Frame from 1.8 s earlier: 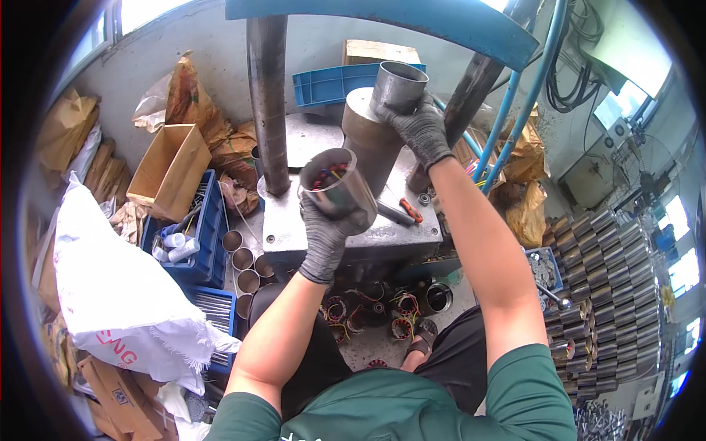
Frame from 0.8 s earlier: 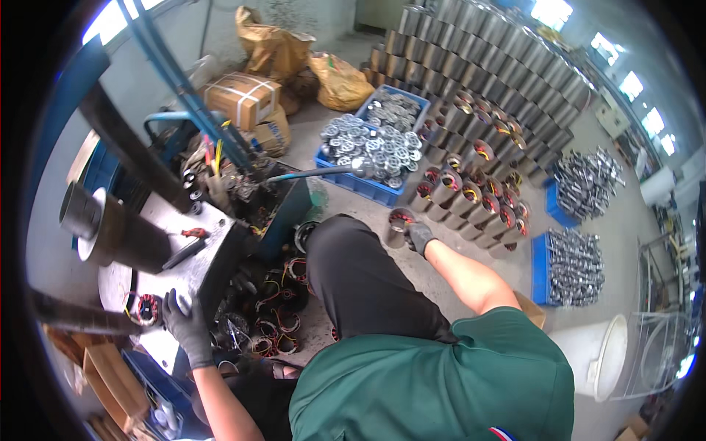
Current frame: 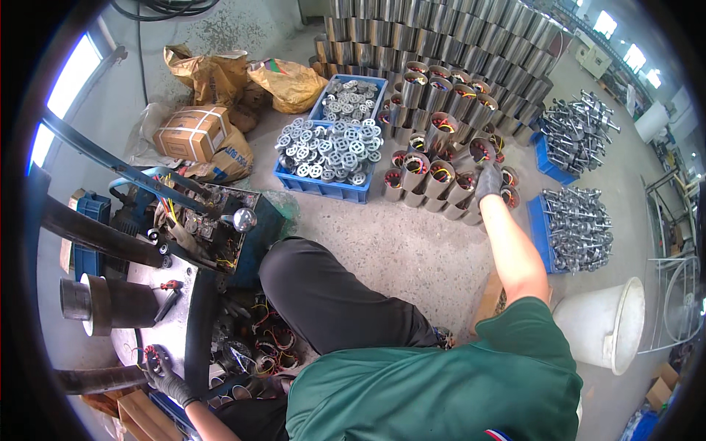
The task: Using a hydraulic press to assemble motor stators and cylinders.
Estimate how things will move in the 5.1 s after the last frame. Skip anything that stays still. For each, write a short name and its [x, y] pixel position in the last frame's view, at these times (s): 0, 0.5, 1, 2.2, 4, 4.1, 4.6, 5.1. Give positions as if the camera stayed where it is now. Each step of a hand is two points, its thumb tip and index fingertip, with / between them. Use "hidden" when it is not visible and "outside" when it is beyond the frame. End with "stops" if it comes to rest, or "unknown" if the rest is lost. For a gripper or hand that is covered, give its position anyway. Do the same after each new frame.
shiny steel motor cylinder: [477, 158] [476, 145] hidden hidden [466, 144] stops
stator with red windings and wires: [154, 358] [157, 351] [156, 344] [189, 329] [199, 331] [199, 335] [193, 329] [187, 334]
left hand: [160, 354]/[149, 357] [164, 353]/[156, 355] [170, 347]/[163, 347] [207, 334]/[196, 316] [199, 324]/[197, 320] [194, 327]/[196, 322] [197, 339]/[179, 325] [207, 328]/[170, 329]
right hand: [487, 157]/[482, 165] [473, 148]/[468, 153] [232, 300]/[215, 282] [191, 311]/[194, 308] [197, 352]/[188, 320] [202, 353]/[188, 322] [195, 343]/[185, 317] [183, 330]/[177, 316]

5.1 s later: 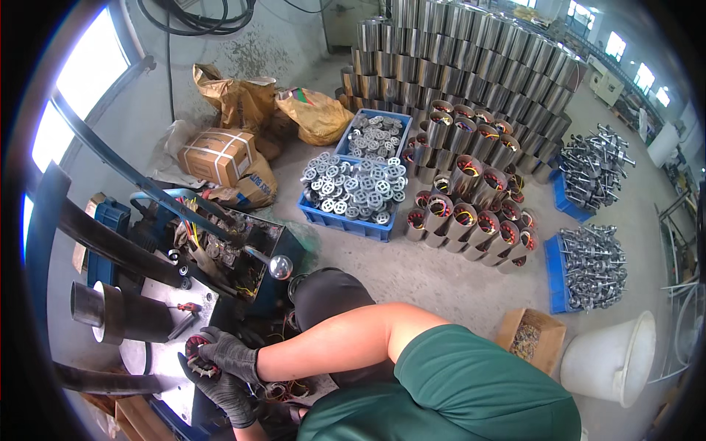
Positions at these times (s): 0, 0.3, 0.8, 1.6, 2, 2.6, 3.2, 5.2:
stator with red windings and wires: [202, 357] [201, 353] [194, 361] [62, 309] [58, 293] [74, 289] hidden [72, 287]
left hand: [224, 355]/[184, 350] [222, 355]/[184, 346] [214, 362]/[170, 356] [63, 303]/[64, 305] [58, 284]/[57, 283] [78, 286]/[72, 291] [133, 396]/[115, 389] [103, 410]/[96, 388]
right hand: [199, 353]/[192, 339] [201, 349]/[196, 338] [191, 361]/[188, 347] [203, 391]/[203, 389] [213, 397]/[213, 393] [221, 405]/[220, 396] [220, 365]/[208, 356] [172, 182]/[173, 154]

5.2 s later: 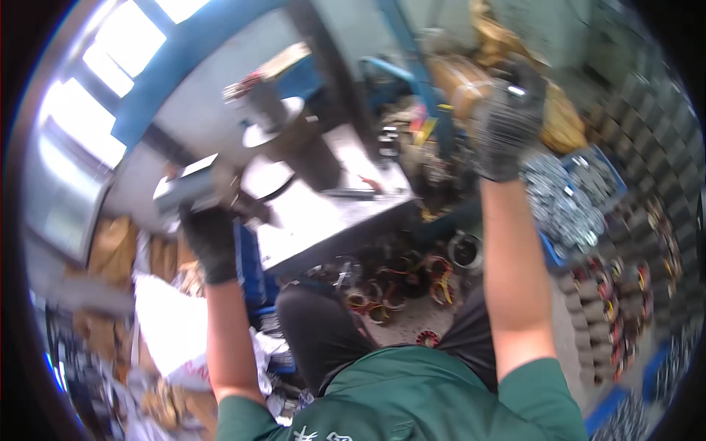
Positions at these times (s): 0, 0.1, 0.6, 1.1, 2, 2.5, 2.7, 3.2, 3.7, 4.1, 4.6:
shiny steel motor cylinder: [190, 185] [178, 166] [196, 100] [224, 69] [229, 70] [229, 70] [231, 71] [235, 73] [231, 81] [235, 79] [240, 74]
blue press lever with chrome ball knob: hidden [462, 166] [467, 154] [482, 158] [482, 173] [486, 217] [487, 223] [481, 220] [470, 186] [469, 184] [489, 225]
left hand: [184, 206]/[196, 184] [169, 182]/[180, 162] [189, 93]/[188, 100] [224, 60]/[210, 64] [256, 86]/[235, 84] [263, 91]/[234, 90] [262, 90]/[234, 90] [267, 91]/[236, 91] [268, 95]/[246, 92] [262, 92]/[245, 88] [272, 90]/[250, 84]
right hand: [474, 82]/[492, 62] [501, 82]/[509, 60] [499, 76]/[499, 63] [493, 82]/[493, 85] [501, 134]/[497, 129] [511, 286]/[517, 280] [507, 293]/[517, 291] [506, 290]/[517, 289] [508, 165]/[495, 148] [493, 188]/[492, 169] [500, 295]/[511, 291]

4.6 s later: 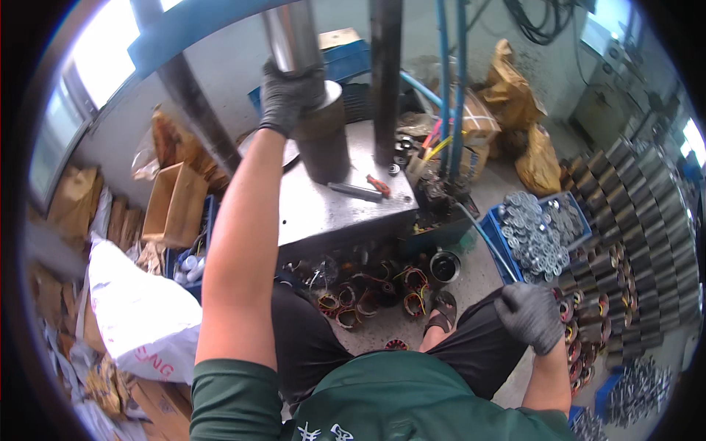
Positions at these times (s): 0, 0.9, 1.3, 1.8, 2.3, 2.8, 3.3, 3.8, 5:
shiny steel motor cylinder: [292, 41] [279, 47] [288, 51] [295, 58] [296, 60] stops
left hand: [319, 68]/[296, 54] [295, 69]/[286, 70] [307, 66]/[285, 69] [314, 69]/[286, 70] [314, 72]/[288, 72] [315, 75]/[292, 77] [317, 76]/[291, 78] [318, 78]/[294, 78] [320, 77]/[300, 80]
right hand: [499, 302]/[507, 300] [511, 286]/[504, 267] [507, 298]/[509, 294] [506, 301]/[505, 289] [514, 285]/[506, 275] [515, 284]/[507, 271] stops

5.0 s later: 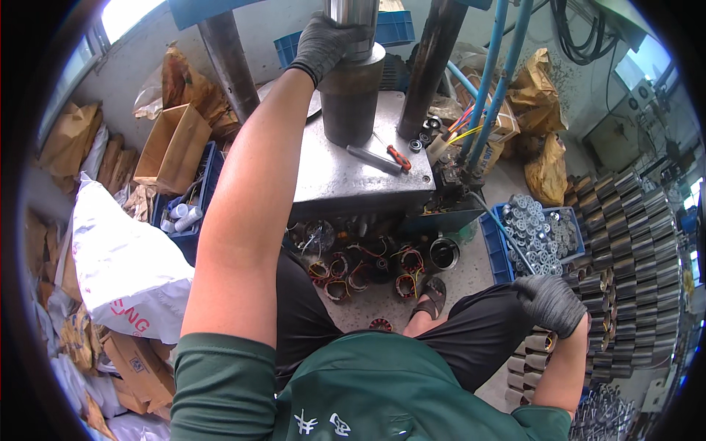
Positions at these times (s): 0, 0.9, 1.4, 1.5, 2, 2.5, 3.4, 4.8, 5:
dull grey metal press sleeve: [360, 49] [360, 49] [360, 49] [360, 49] [362, 112] [363, 166] [359, 32] stops
shiny steel motor cylinder: [352, 15] [347, 15] [319, 12] [321, 11] [294, 121] [326, 138] [315, 134] [564, 333] [564, 335]
blue press lever with chrome ball knob: [504, 234] [502, 232] [512, 142] [528, 157] [513, 207] [539, 239] stops
left hand: [372, 35]/[346, 33] [367, 35]/[341, 34] [335, 28]/[335, 24] [322, 26]/[314, 19] [295, 123]/[302, 114] [318, 148]/[346, 149] [340, 147]/[325, 128] [362, 267]/[374, 252] [363, 268]/[372, 255]
right hand: [527, 290]/[520, 278] [523, 291]/[519, 284] [553, 78]/[563, 84] [538, 58]/[566, 66] [548, 166]/[563, 159] [333, 195]/[352, 136] [340, 55]/[374, 37] [564, 331]/[561, 333] [567, 332]/[562, 334]

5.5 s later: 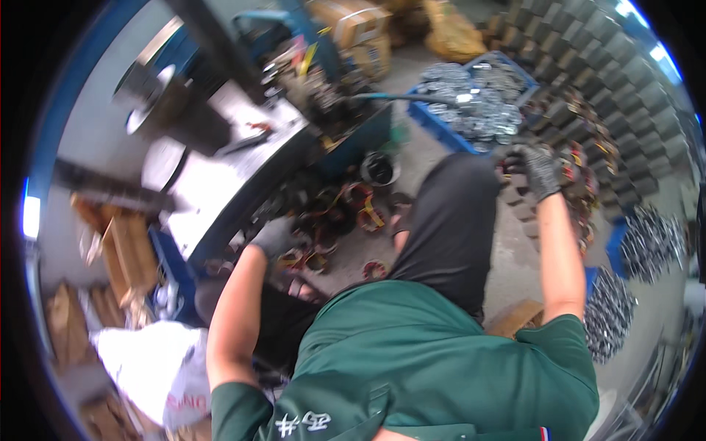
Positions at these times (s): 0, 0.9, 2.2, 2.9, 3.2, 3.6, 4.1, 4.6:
stator with red windings and wires: hidden hidden [302, 210] [294, 206] [277, 194] [275, 180] [267, 169] [266, 169]
left hand: [307, 242]/[304, 222] [353, 288]/[358, 275] [334, 238]/[337, 231] [275, 190]/[288, 188] [267, 183]/[287, 182] [265, 176]/[281, 166] [271, 183]/[272, 170] [261, 189]/[262, 177]
right hand: [516, 145]/[513, 142] [354, 184]/[351, 176] [281, 195]/[278, 183] [282, 216]/[284, 191] [285, 223]/[279, 179] [285, 208]/[285, 168] [272, 189]/[279, 169] [266, 191]/[274, 171]

